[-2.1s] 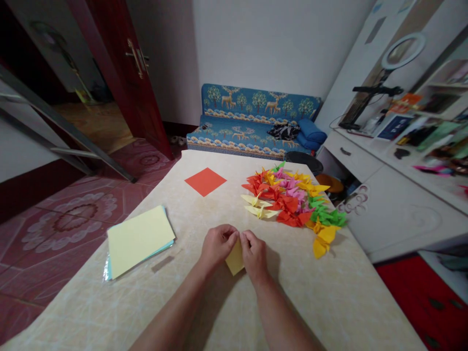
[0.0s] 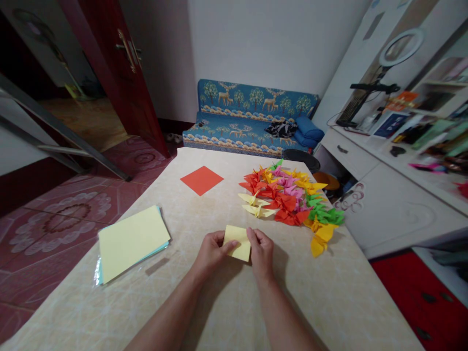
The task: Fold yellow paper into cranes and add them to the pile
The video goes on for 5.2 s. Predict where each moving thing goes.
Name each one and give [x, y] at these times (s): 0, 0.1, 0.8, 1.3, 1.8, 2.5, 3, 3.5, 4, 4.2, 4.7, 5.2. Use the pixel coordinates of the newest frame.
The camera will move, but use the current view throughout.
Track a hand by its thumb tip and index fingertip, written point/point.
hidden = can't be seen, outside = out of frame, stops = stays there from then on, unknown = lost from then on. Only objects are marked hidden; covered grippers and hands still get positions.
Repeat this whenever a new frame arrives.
folded pale yellow paper: [238, 243] [237, 244] [242, 242] [233, 231] [232, 231] [234, 238] [230, 242] [235, 248] [237, 243] [233, 236] [223, 256] [233, 224]
left hand: [240, 242]/[239, 243] [238, 240]/[238, 243] [238, 249]/[239, 231] [230, 233]/[230, 243] [229, 233]/[227, 244] [223, 228]/[230, 224] [220, 226]/[225, 219] [232, 244]/[231, 222] [234, 246]/[235, 227] [230, 239]/[226, 219] [226, 248]/[234, 240] [211, 230]/[214, 218]
right hand: [248, 230]/[251, 244] [248, 230]/[253, 246] [255, 228]/[250, 237] [247, 231]/[246, 229] [248, 234]/[244, 234] [251, 231]/[249, 237] [253, 229]/[251, 238] [261, 226]/[257, 235] [262, 226]/[258, 229] [259, 226]/[259, 225] [249, 241]/[241, 227] [255, 236]/[245, 231]

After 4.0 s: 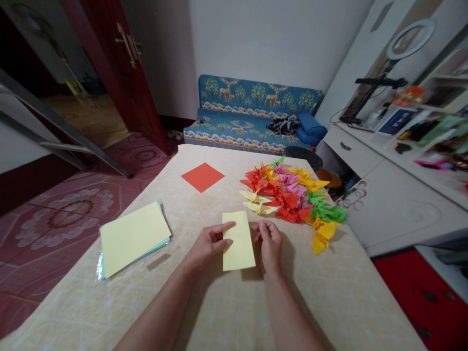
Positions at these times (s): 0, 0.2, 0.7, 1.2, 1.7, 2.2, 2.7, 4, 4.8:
folded pale yellow paper: [238, 240] [233, 233] [224, 253] [233, 220] [234, 249] [225, 264] stops
left hand: [235, 242]/[236, 224] [231, 235]/[227, 216] [227, 244]/[235, 237] [212, 226]/[215, 214] [231, 269]/[242, 255] [215, 314]/[230, 288] [214, 315]/[224, 288] [219, 309]/[230, 283] [221, 310]/[231, 282]
right hand: [263, 222]/[259, 226] [260, 223]/[260, 222] [250, 238]/[242, 223] [256, 232]/[246, 228] [254, 260]/[244, 266] [247, 271]/[241, 276] [247, 261]/[245, 265] stops

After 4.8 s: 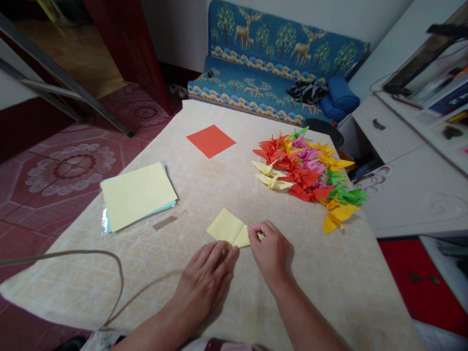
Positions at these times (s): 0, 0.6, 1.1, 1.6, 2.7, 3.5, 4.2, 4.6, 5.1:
folded pale yellow paper: [230, 229] [230, 229] [230, 228] [233, 228] [250, 249] [243, 227] [238, 226] [243, 254] [241, 251]
left hand: [228, 272]/[239, 250] [233, 262]/[238, 256] [236, 261]/[246, 245] [235, 261]/[246, 245] [243, 245]/[244, 256] [236, 236]/[244, 233] [236, 227]/[227, 201] [236, 248]/[251, 226] [231, 258]/[236, 256]
right hand: [255, 229]/[253, 234] [254, 229]/[254, 233] [252, 229]/[253, 233] [264, 237]/[270, 241] [280, 248]/[277, 224] [254, 247]/[248, 249] [247, 242]/[250, 238] [270, 254]/[251, 247] [262, 268]/[248, 263]

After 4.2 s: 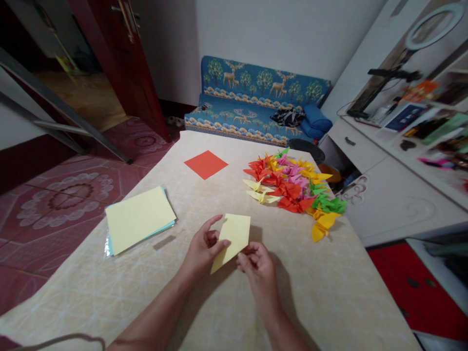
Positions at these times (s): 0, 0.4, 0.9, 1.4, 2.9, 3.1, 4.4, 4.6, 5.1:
folded pale yellow paper: [233, 239] [238, 266] [237, 265] [231, 258] [229, 256] stops
left hand: [230, 240]/[221, 217] [231, 260]/[245, 239] [228, 272]/[232, 270] [220, 295]/[231, 280] [218, 297]/[232, 279] [219, 300]/[232, 278] [220, 298]/[233, 276] [224, 294]/[233, 279] [228, 291]/[240, 274]
right hand: [241, 254]/[244, 250] [264, 264]/[245, 258] [257, 280]/[244, 275] [247, 262]/[246, 267] [240, 250]/[241, 255] [241, 249]/[242, 255] stops

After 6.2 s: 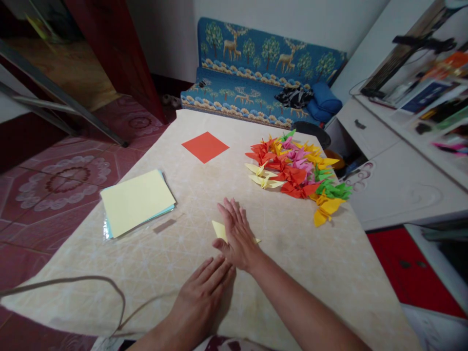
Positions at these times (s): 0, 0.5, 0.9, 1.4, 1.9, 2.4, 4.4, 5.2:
folded pale yellow paper: [225, 234] [233, 240] [223, 237] [231, 241] [231, 243] [229, 252] [254, 208] [260, 216]
left hand: [219, 290]/[237, 271] [220, 290]/[237, 270] [220, 290]/[238, 270] [219, 292]/[236, 269] [221, 289]/[238, 269] [221, 290]/[236, 269] [247, 199]/[245, 214] [249, 203]/[245, 218]
right hand: [209, 243]/[220, 205] [243, 201]/[241, 186] [221, 231]/[226, 207] [229, 205]/[235, 182] [203, 206]/[207, 185] [198, 229]/[200, 199] [272, 199]/[265, 191] [254, 211]/[260, 192]

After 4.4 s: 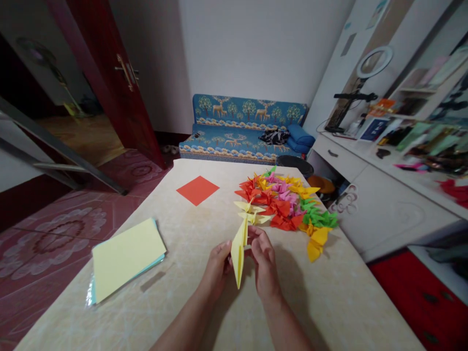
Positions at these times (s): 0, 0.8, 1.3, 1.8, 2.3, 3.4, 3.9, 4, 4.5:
folded pale yellow paper: [240, 249] [248, 257] [252, 258] [254, 258] [254, 260] [247, 263] [236, 253] [236, 252] [236, 249]
left hand: [234, 240]/[234, 256] [236, 244]/[234, 261] [239, 249]/[237, 267] [243, 254]/[244, 249] [245, 257]/[246, 244] [246, 275]/[239, 274] [232, 252]/[226, 257] [231, 250]/[225, 257] [239, 265]/[233, 256]
right hand: [254, 238]/[248, 230] [241, 252]/[246, 231] [246, 252]/[247, 240] [247, 250]/[252, 237] [247, 251]/[249, 244] [247, 255]/[243, 256] [247, 245]/[247, 260] [247, 244]/[243, 255] [241, 254]/[242, 250]

